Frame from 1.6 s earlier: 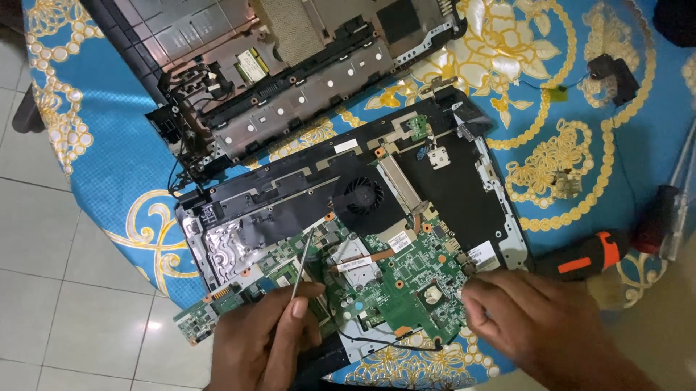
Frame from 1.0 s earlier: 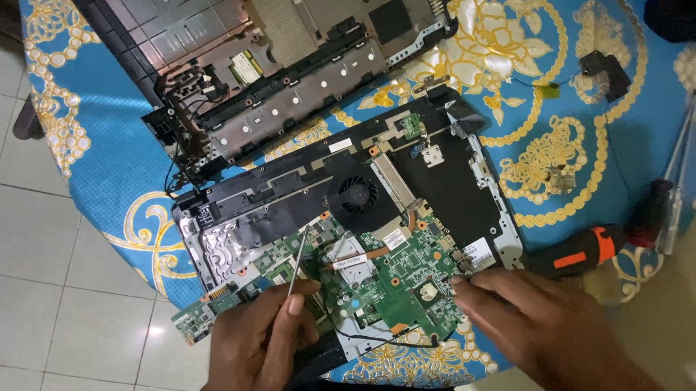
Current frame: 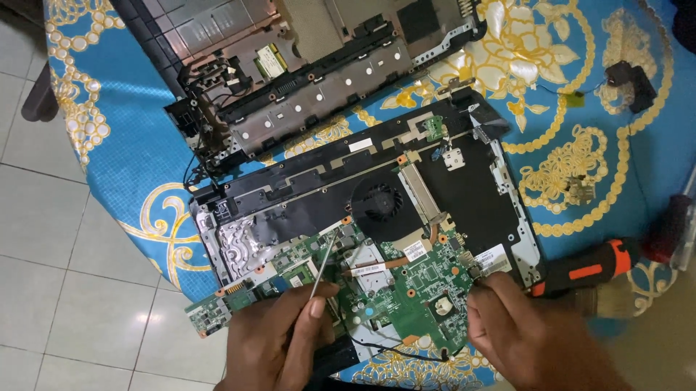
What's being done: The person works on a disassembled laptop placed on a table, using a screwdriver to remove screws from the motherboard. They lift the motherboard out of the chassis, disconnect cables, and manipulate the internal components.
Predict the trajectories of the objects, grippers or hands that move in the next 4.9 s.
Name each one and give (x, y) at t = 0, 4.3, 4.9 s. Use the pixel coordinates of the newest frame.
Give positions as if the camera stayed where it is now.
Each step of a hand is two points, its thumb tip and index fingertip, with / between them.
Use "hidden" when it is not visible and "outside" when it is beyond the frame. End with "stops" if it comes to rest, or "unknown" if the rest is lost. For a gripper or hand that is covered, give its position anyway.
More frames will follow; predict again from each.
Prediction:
thin metal screwdriver: (321, 274) (283, 245) (288, 250)
left hand: (315, 305)/(336, 288) (290, 269)/(317, 277) (296, 283)/(318, 272)
right hand: (483, 312)/(481, 312) (598, 203)/(587, 173) (491, 306)/(478, 280)

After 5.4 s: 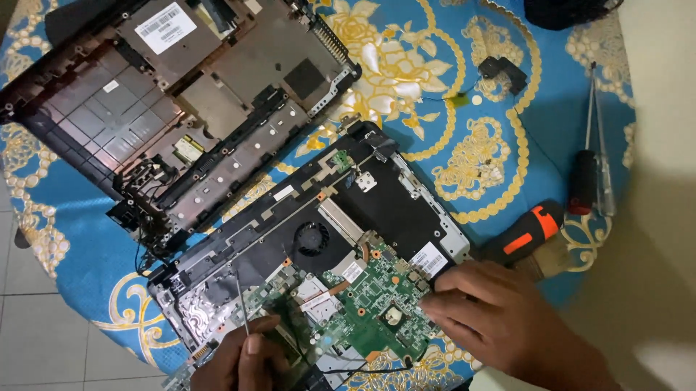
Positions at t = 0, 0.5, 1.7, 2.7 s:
right hand: (428, 314)/(426, 306) (519, 275)/(509, 254) (420, 318)/(425, 316) (435, 323)/(433, 332)

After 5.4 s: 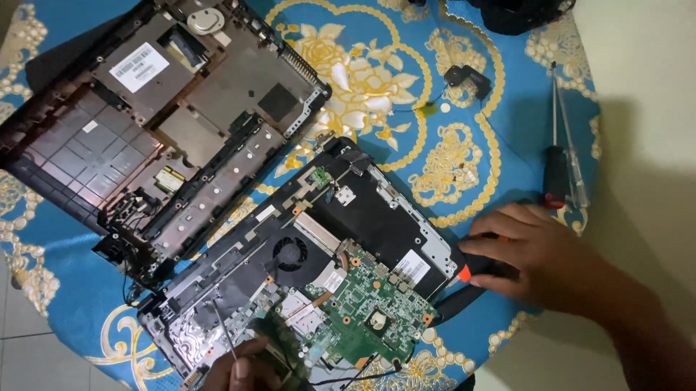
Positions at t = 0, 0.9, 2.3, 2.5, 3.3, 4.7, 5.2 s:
orange and black utility knife: (495, 248) (543, 261) (485, 292) (484, 294) (479, 290) (469, 281) (473, 276)
thin metal screwdriver: (225, 331) (230, 332) hidden hidden (344, 382) hidden hidden
right hand: (478, 286)/(461, 247) (532, 262)/(507, 241) (426, 308)/(425, 296) (424, 304)/(421, 293) (421, 306)/(417, 294) (420, 304)/(403, 289) (423, 300)/(404, 285)

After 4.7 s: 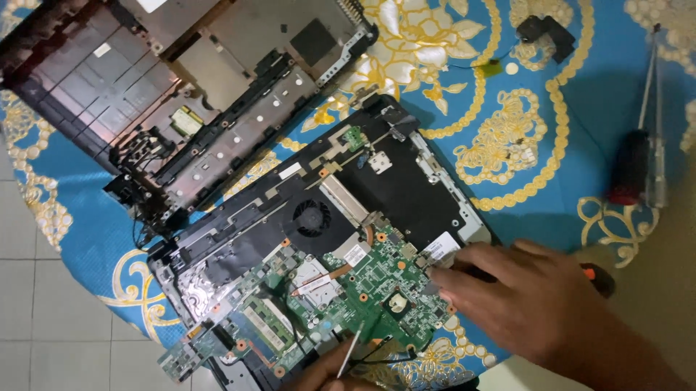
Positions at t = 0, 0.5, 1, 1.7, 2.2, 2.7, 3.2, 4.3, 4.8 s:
green laptop motherboard with fan: (324, 299) (324, 299) (324, 299) (324, 299) (324, 299) (323, 292) (318, 288) (310, 303) (311, 304)
orange and black utility knife: (519, 279) (524, 274) (518, 268) (511, 261) (518, 264) (523, 279) (512, 293) (517, 316) (525, 309)
thin metal screwdriver: hidden hidden (326, 357) (328, 358) (326, 362) (325, 373) hidden (327, 365) (326, 361)
right hand: (452, 294)/(434, 275) (455, 290)/(435, 270) (449, 290)/(435, 275) (449, 285)/(435, 275) (451, 285)/(436, 273) (458, 287)/(436, 262) (450, 306)/(438, 253) (450, 317)/(431, 273) (445, 313)/(435, 287)

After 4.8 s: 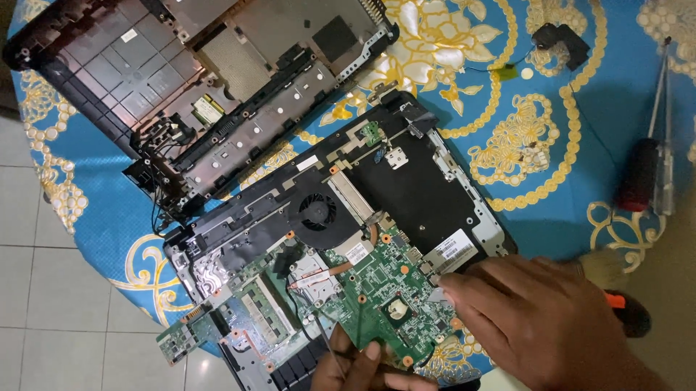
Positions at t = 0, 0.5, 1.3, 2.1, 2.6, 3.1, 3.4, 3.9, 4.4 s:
orange and black utility knife: (535, 304) (529, 301) (517, 289) (521, 292) (515, 290) (516, 292) (513, 288) stops
left hand: (374, 340)/(385, 327) (374, 345)/(375, 327) (371, 342)/(356, 313) (368, 342)/(355, 326) (370, 345)/(341, 324) (372, 344)/(364, 331) (369, 339)/(364, 321) (364, 343)/(358, 318) (367, 345)/(347, 322)
right hand: (456, 307)/(446, 281) (456, 297)/(445, 287) (446, 305)/(434, 286) (448, 299)/(437, 279) (448, 297)/(436, 280) (445, 302)/(433, 281) (442, 300)/(433, 284) (442, 304)/(431, 285) (446, 296)/(432, 277)

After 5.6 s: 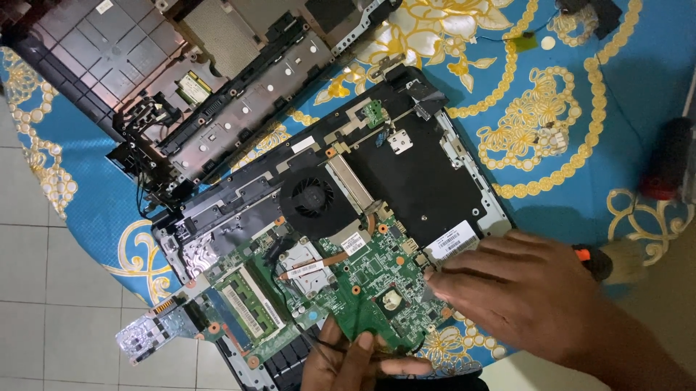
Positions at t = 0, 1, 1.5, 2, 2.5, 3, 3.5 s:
orange and black utility knife: (513, 277) (524, 286) (519, 286) (522, 288) (519, 287) (518, 282) (517, 280)
left hand: (368, 332)/(370, 320) (370, 336)/(364, 317) (370, 336)/(364, 317) (369, 337)/(360, 313) (367, 337)/(368, 320) (374, 336)/(372, 335) (368, 337)/(356, 315)

